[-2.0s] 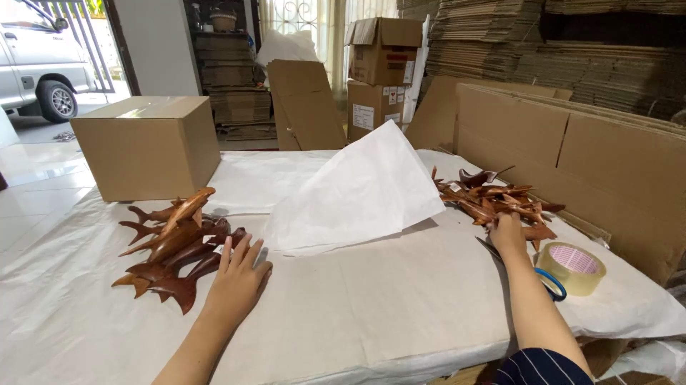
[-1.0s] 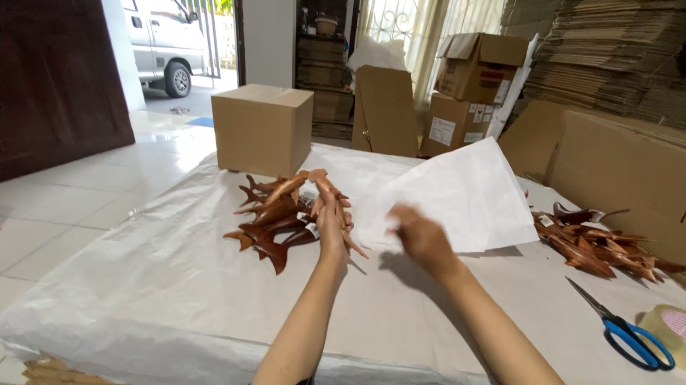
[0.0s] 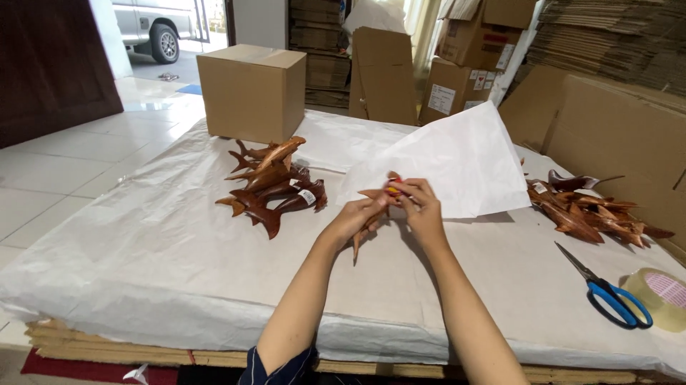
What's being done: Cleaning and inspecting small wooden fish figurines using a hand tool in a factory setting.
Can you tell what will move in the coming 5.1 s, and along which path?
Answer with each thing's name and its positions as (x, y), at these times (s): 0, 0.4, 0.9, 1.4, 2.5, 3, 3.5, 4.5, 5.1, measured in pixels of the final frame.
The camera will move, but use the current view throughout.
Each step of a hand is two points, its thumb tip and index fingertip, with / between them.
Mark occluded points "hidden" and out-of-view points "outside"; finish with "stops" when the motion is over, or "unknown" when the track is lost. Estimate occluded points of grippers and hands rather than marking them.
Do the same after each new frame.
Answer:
wooden hammerhead shark figurine: (375, 210) (377, 209) (397, 214) (395, 191) (393, 204) (386, 194) (393, 200) stops
small multicolored cloth: (393, 191) (400, 199) (430, 197) (432, 198) (423, 204) (416, 195) (423, 197) (425, 191) (418, 190)
left hand: (386, 199)/(388, 208) (393, 202)/(394, 210) (405, 230)/(396, 211) (380, 206)/(385, 185) (385, 209)/(381, 194) (379, 202)/(371, 188) stops
right hand: (400, 195)/(392, 181) (396, 193)/(394, 181) (427, 186)/(430, 181) (447, 183)/(439, 181) (416, 195)/(415, 202) (414, 191)/(414, 176) (415, 186)/(414, 176) (418, 192)/(423, 183) (414, 189)/(413, 192)

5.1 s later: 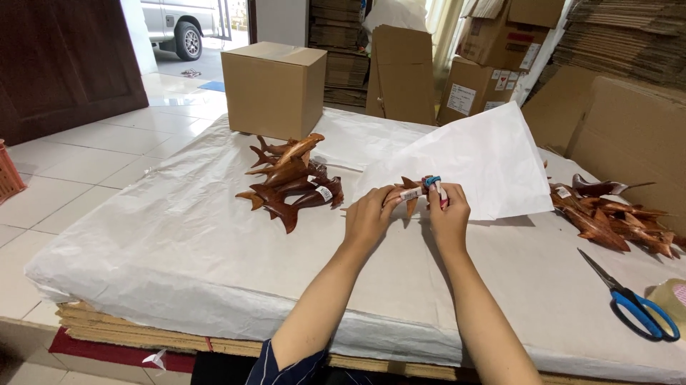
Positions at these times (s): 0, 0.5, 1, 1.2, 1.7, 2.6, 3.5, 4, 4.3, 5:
wooden hammerhead shark figurine: (407, 195) (401, 189) (403, 196) (400, 192) (394, 210) (388, 212) (393, 207) stops
small multicolored cloth: (435, 189) (437, 187) (430, 196) (442, 189) (402, 201) (405, 199) (412, 200) (419, 207) (390, 209) (398, 207)
left hand: (400, 199)/(392, 189) (397, 194)/(387, 185) (396, 200)/(389, 190) (393, 199)/(386, 188) (388, 210)/(379, 210) outside (376, 216)/(374, 213) (378, 219)/(380, 210) (380, 219)/(381, 216) (383, 217)/(382, 208)
right hand: (431, 188)/(431, 191) (435, 186)/(439, 181) (432, 193)/(426, 190) (438, 187)/(443, 183) (403, 206)/(400, 196) (406, 202)/(402, 194) (409, 204)/(410, 196) (420, 207)/(420, 200) (391, 213)/(382, 201) (397, 211)/(392, 201)

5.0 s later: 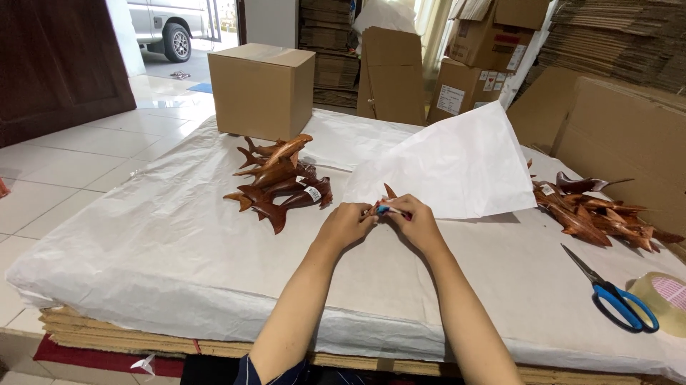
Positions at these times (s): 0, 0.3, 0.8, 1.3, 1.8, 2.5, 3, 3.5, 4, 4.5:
wooden hammerhead shark figurine: (384, 205) (397, 208) (388, 209) (397, 214) (403, 183) (374, 182) (389, 190) (368, 184) (389, 186) (391, 193)
small multicolored cloth: (388, 210) (419, 203) (401, 206) (412, 202) (422, 198) (392, 201) (410, 198) (389, 194) (400, 194) (406, 226)
left hand: (373, 219)/(372, 210) (381, 219)/(381, 207) (377, 218)/(378, 208) (381, 222)/(380, 208) (412, 236)/(395, 193) (381, 200)/(369, 188) (395, 210)/(392, 194) (368, 190)/(371, 192) (389, 199)/(391, 193) (386, 198)/(388, 192)
right hand: (386, 214)/(382, 204) (420, 202)/(420, 199) (400, 209)/(397, 201) (406, 203)/(405, 194) (423, 187)/(425, 194) (390, 205)/(389, 190) (406, 198)/(408, 187) (383, 209)/(379, 196) (400, 198)/(399, 191) (397, 204)/(394, 215)

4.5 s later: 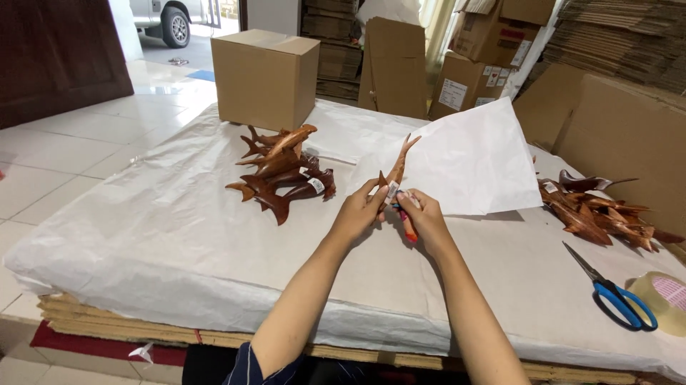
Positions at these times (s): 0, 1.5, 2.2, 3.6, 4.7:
wooden hammerhead shark figurine: (393, 184) (393, 188) (363, 189) (387, 215) (397, 205)
small multicolored cloth: (406, 217) (400, 222) (421, 204) (400, 212) (414, 200)
left hand: (388, 188)/(389, 183) (391, 201)/(380, 188) (354, 167)/(359, 170) (387, 185)/(385, 200) (405, 207)/(381, 174)
right hand: (398, 195)/(394, 206) (392, 195)/(388, 211) (440, 182)/(428, 189) (393, 196)/(390, 193) (406, 188)/(411, 182)

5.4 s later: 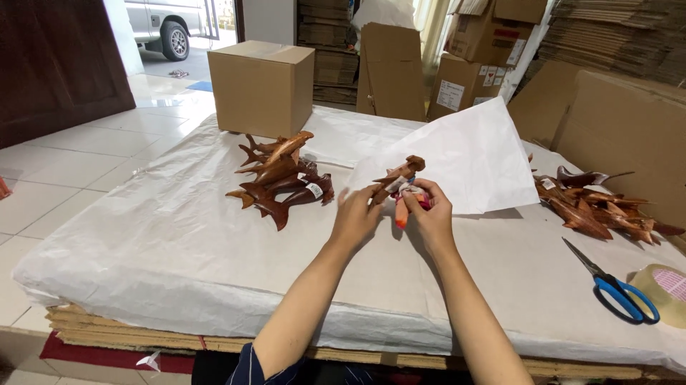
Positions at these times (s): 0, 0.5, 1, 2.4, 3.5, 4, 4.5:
wooden hammerhead shark figurine: (390, 183) (400, 185) (406, 180) (403, 181) (392, 189) (390, 191) (381, 173)
small multicolored cloth: (408, 202) (412, 203) (415, 199) (418, 196) (411, 193) (403, 199) (391, 212)
left hand: (382, 208)/(382, 188) (394, 207)/(390, 189) (398, 201)/(393, 180) (399, 204)/(392, 182) (391, 194)/(393, 192) (381, 180)/(394, 201) (380, 180)/(381, 183)
right hand: (405, 191)/(414, 180) (404, 190)/(406, 204) (412, 185)/(413, 193) (419, 180)/(415, 195) (403, 196)/(402, 175) (398, 198)/(390, 183) (381, 218)/(370, 208)

